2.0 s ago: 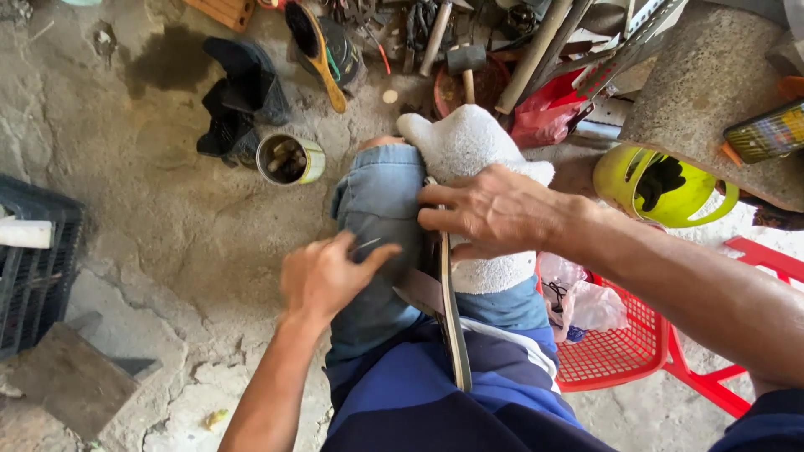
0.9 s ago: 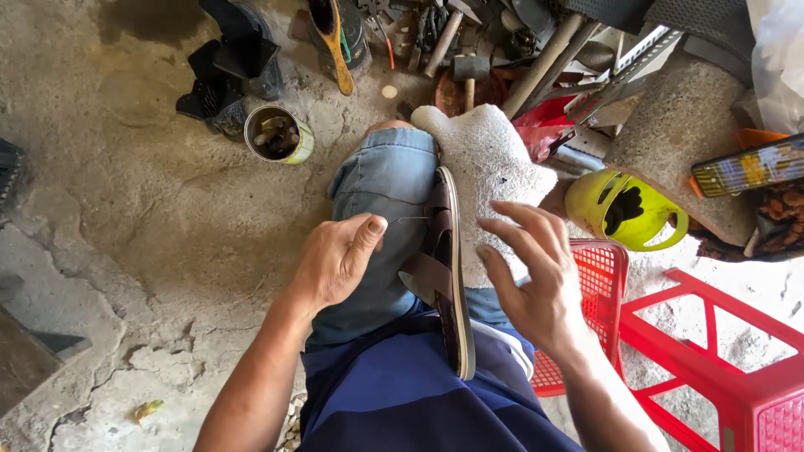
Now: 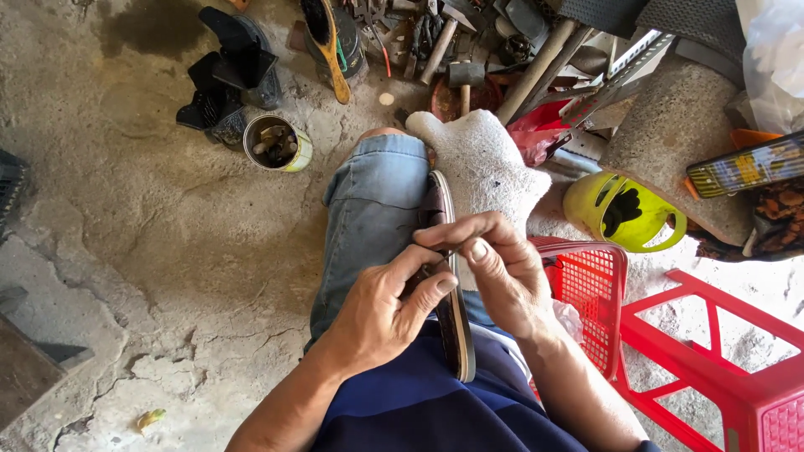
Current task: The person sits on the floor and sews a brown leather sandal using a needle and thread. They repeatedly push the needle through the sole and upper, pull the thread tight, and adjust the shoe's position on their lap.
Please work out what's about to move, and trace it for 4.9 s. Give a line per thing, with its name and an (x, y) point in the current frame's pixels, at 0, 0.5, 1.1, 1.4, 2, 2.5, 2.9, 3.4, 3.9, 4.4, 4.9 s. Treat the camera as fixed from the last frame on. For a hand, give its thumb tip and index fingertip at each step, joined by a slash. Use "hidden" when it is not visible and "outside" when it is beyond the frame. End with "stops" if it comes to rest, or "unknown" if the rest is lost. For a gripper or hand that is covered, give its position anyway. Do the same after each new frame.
sewing awl needle: (430, 267) (481, 279) (399, 236) (379, 234) (376, 218) (390, 217) (398, 223) (381, 221) (426, 222) (408, 223) (442, 223)
thin dark thread: hidden hidden (464, 244) (463, 249) (420, 218) (431, 222) (435, 220) (435, 219) (448, 217) (435, 219) (455, 218)
left hand: (449, 281)/(445, 270) (480, 301)/(468, 295) (406, 233)/(405, 218) (397, 234)/(402, 227) (395, 223)/(400, 215) (405, 224)/(412, 216) (414, 225)/(425, 225) (395, 222)/(415, 218) (445, 223)/(448, 209) (404, 228)/(409, 221) (447, 219)/(455, 211)
right hand: (472, 247)/(451, 241) (502, 275)/(445, 270) (463, 254)/(461, 248) (527, 278)/(527, 304) (452, 235)/(456, 212) (455, 224)/(454, 220) (457, 222)/(450, 222) (460, 222)/(458, 216) stops

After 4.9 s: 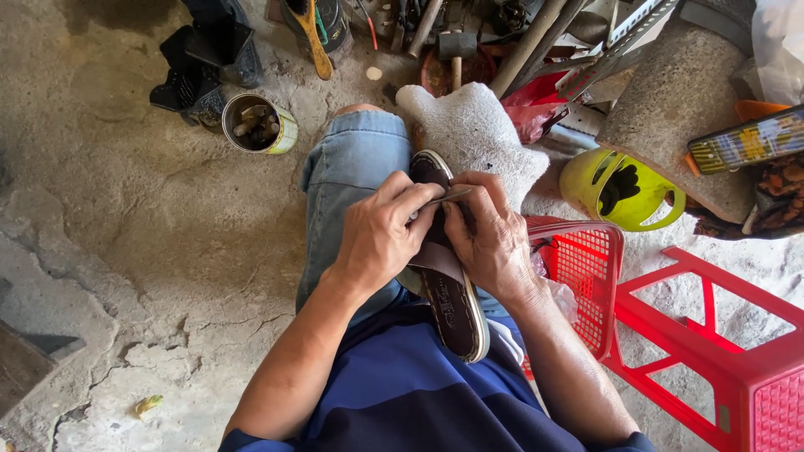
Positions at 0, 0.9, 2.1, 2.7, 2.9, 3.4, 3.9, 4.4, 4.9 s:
brown leather sandal: (445, 260) (445, 260) (444, 258) (442, 258) (442, 258) (442, 258) (442, 258) (437, 259) (453, 277)
sewing awl needle: (430, 206) (407, 209) (289, 245) (278, 228) (404, 219) (409, 216) (433, 224) (436, 236) (440, 252)
thin dark thread: (443, 201) (433, 212) (385, 219) (496, 224) (489, 219) (470, 221) (473, 237) (369, 211) (353, 205)
left hand: (435, 202)/(444, 193) (404, 209)/(415, 208) (323, 246)/(321, 256) (305, 196)/(296, 173) (406, 221)/(406, 176) (397, 218)/(412, 210) (410, 225)/(428, 212) (351, 240)/(359, 203) (411, 272)/(434, 257)
right hand: (450, 204)/(450, 199) (457, 225)/(472, 199) (449, 226)/(469, 210) (551, 243)/(577, 220) (487, 233)/(507, 194) (541, 234)/(512, 267) (506, 288)/(499, 305) (467, 293)/(447, 274) (470, 313)/(485, 277)

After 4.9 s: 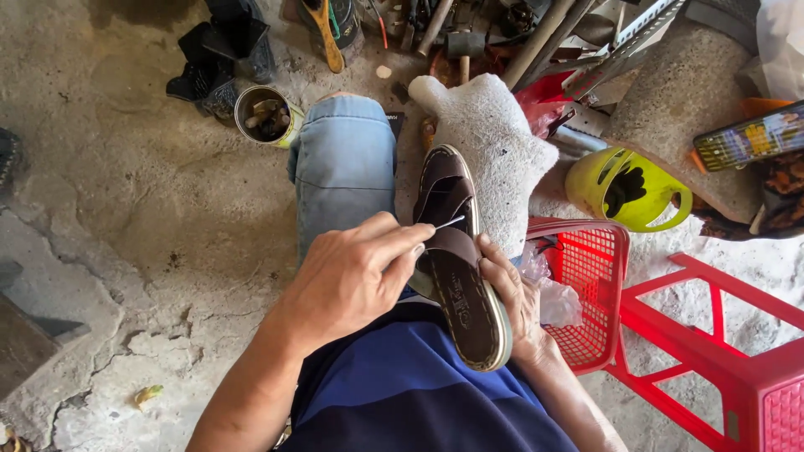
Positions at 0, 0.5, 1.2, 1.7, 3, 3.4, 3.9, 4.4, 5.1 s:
brown leather sandal: (457, 259) (489, 262) (501, 257) (505, 260) (516, 250) (527, 241) (459, 228) (465, 214) (473, 219)
sewing awl needle: (445, 225) (451, 206) (484, 194) (488, 184) (492, 188) (491, 192) (427, 175) hidden hidden
left hand: (416, 244)/(439, 231) (424, 234)/(444, 219) (463, 220)/(474, 197) (466, 213)/(475, 184) (471, 212)/(480, 196) (470, 228)/(482, 196) (395, 208)/(424, 174) (394, 176)/(430, 162) (420, 174)/(437, 167)
right hand: (474, 297)/(489, 259) (462, 312)/(533, 256) (561, 273)/(514, 308) (495, 333)/(519, 292) (505, 287)/(523, 236) (527, 280)/(549, 214) (448, 260)/(469, 189) (457, 249)/(461, 178) (479, 233)/(465, 179)

